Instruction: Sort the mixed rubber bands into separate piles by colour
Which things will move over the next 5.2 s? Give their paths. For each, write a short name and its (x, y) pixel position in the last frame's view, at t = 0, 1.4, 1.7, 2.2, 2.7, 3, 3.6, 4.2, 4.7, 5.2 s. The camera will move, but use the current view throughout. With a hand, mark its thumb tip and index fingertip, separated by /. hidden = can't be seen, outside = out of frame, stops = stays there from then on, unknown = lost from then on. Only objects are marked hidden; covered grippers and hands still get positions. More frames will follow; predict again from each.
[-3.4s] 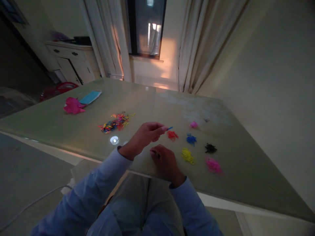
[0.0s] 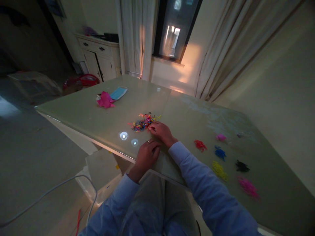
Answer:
red rubber band: (149, 128) (211, 146) (205, 147) hidden hidden hidden hidden hidden hidden hidden
red rubber band: hidden hidden hidden hidden hidden hidden (154, 131) (190, 145) (206, 147) hidden
left hand: (157, 147)/(162, 148) (157, 145)/(159, 146) (157, 145)/(159, 146) (157, 145)/(160, 146) (149, 136)/(149, 131) (147, 132)/(145, 133) (155, 133)/(152, 137) (191, 146)/(185, 152) (203, 147)/(201, 149) (203, 147)/(201, 149)
right hand: (151, 128)/(149, 130) (214, 147)/(210, 147) (210, 149)/(206, 149) (201, 163)/(198, 161) (192, 166)/(188, 166) stops

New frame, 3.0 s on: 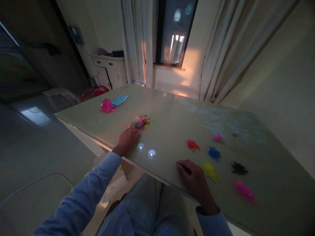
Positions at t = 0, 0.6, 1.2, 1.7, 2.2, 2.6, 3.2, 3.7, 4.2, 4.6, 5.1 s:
red rubber band: hidden (144, 131) (171, 142) (197, 147) hidden hidden hidden hidden hidden hidden hidden
left hand: (139, 132)/(139, 134) (144, 132)/(142, 136) (170, 143)/(167, 149) (194, 147)/(193, 149) (193, 146)/(193, 149) (160, 144)/(165, 145) (150, 149)/(154, 153) (149, 148)/(153, 152) stops
right hand: (178, 164)/(176, 166) (178, 165)/(176, 166) (179, 165)/(176, 166) (179, 166)/(175, 165) (179, 166)/(175, 166) (179, 164)/(176, 165) (150, 133)/(150, 131) (146, 129)/(146, 128) (149, 126)/(148, 128) (150, 127)/(149, 127) (153, 128)/(153, 130)

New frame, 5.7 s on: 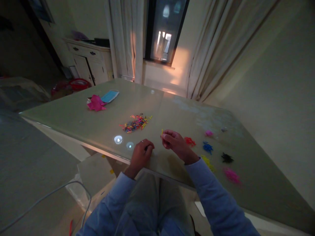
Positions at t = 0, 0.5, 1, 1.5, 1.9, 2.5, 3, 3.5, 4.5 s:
yellow rubber band: (162, 133) (209, 162) (214, 168) (213, 171) hidden hidden hidden hidden hidden
left hand: (150, 146)/(154, 150) (151, 146)/(153, 149) (151, 146)/(152, 148) (150, 146)/(152, 148) (151, 146)/(152, 148) (150, 144)/(153, 145) (141, 130)/(140, 131) (141, 128)/(141, 129) (195, 140)/(193, 142)
right hand: (163, 135)/(163, 139) (212, 167)/(210, 171) (217, 171)/(215, 174) (216, 172)/(213, 172) (205, 173)/(201, 170) (180, 160)/(177, 161) (180, 161)/(177, 162) (180, 161)/(177, 162) (178, 163)/(174, 163)

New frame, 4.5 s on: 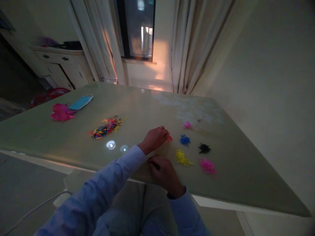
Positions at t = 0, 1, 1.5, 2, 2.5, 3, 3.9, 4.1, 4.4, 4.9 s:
yellow rubber band: hidden hidden (115, 118) (123, 117) (125, 118) (140, 134) (187, 161) (187, 161) hidden hidden
left hand: (168, 135)/(168, 138) (140, 144)/(146, 143) (120, 147)/(125, 146) (119, 147)/(125, 146) (119, 145)/(124, 144) (118, 145)/(123, 144) (121, 146)/(122, 145) stops
right hand: (150, 163)/(146, 164) (149, 164)/(146, 165) (130, 138)/(130, 136) (129, 118)/(126, 119) (128, 117)/(127, 119) (150, 135)/(152, 135) (191, 160)/(192, 162) (190, 159)/(189, 161) (192, 163)/(191, 164) (147, 163)/(147, 166)

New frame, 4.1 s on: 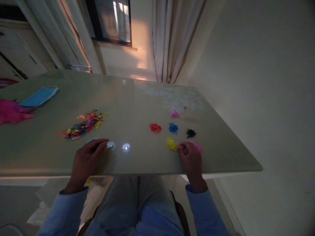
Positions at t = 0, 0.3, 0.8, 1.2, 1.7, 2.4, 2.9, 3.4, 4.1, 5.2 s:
blue rubber band: hidden hidden hidden hidden hidden hidden hidden (73, 130) (104, 131) (178, 128)
left hand: (106, 143)/(108, 142) (106, 143)/(108, 142) (106, 143)/(109, 142) (97, 141)/(102, 139) (67, 140)/(70, 135) (64, 135)/(68, 134) (64, 132)/(68, 134) (67, 131)/(71, 131) (98, 132)/(102, 136) (178, 127)/(177, 130)
right hand: (179, 145)/(179, 147) (182, 148)/(181, 149) (139, 156)/(138, 158) (142, 154)/(142, 157) (142, 156)/(142, 157) (142, 155)/(142, 157) (143, 156)/(143, 157) (142, 156)/(141, 158) (142, 155)/(142, 159) (145, 158)/(141, 159)

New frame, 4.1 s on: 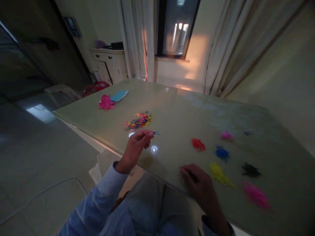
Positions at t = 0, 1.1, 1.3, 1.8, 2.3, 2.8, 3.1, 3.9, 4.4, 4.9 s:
blue rubber band: (157, 133) (231, 156) (229, 157) hidden hidden hidden hidden hidden hidden hidden
yellow rubber band: hidden hidden hidden hidden hidden hidden (155, 116) (163, 130) (192, 153) (234, 186)
left hand: (154, 133)/(154, 136) (231, 155)/(228, 158) (230, 155)/(226, 158) (195, 146)/(197, 148) (156, 142)/(158, 143) (151, 147)/(156, 148) (151, 145)/(156, 146) (151, 143)/(155, 144) (152, 142)/(154, 143) (152, 142)/(154, 141)
right hand: (183, 169)/(180, 172) (183, 173)/(180, 173) (181, 173)/(178, 172) (183, 171)/(180, 173) (179, 160)/(178, 163) (158, 121)/(156, 118) (156, 116)/(155, 119) (165, 129)/(166, 137) (196, 154)/(193, 162) (242, 190)/(235, 195)

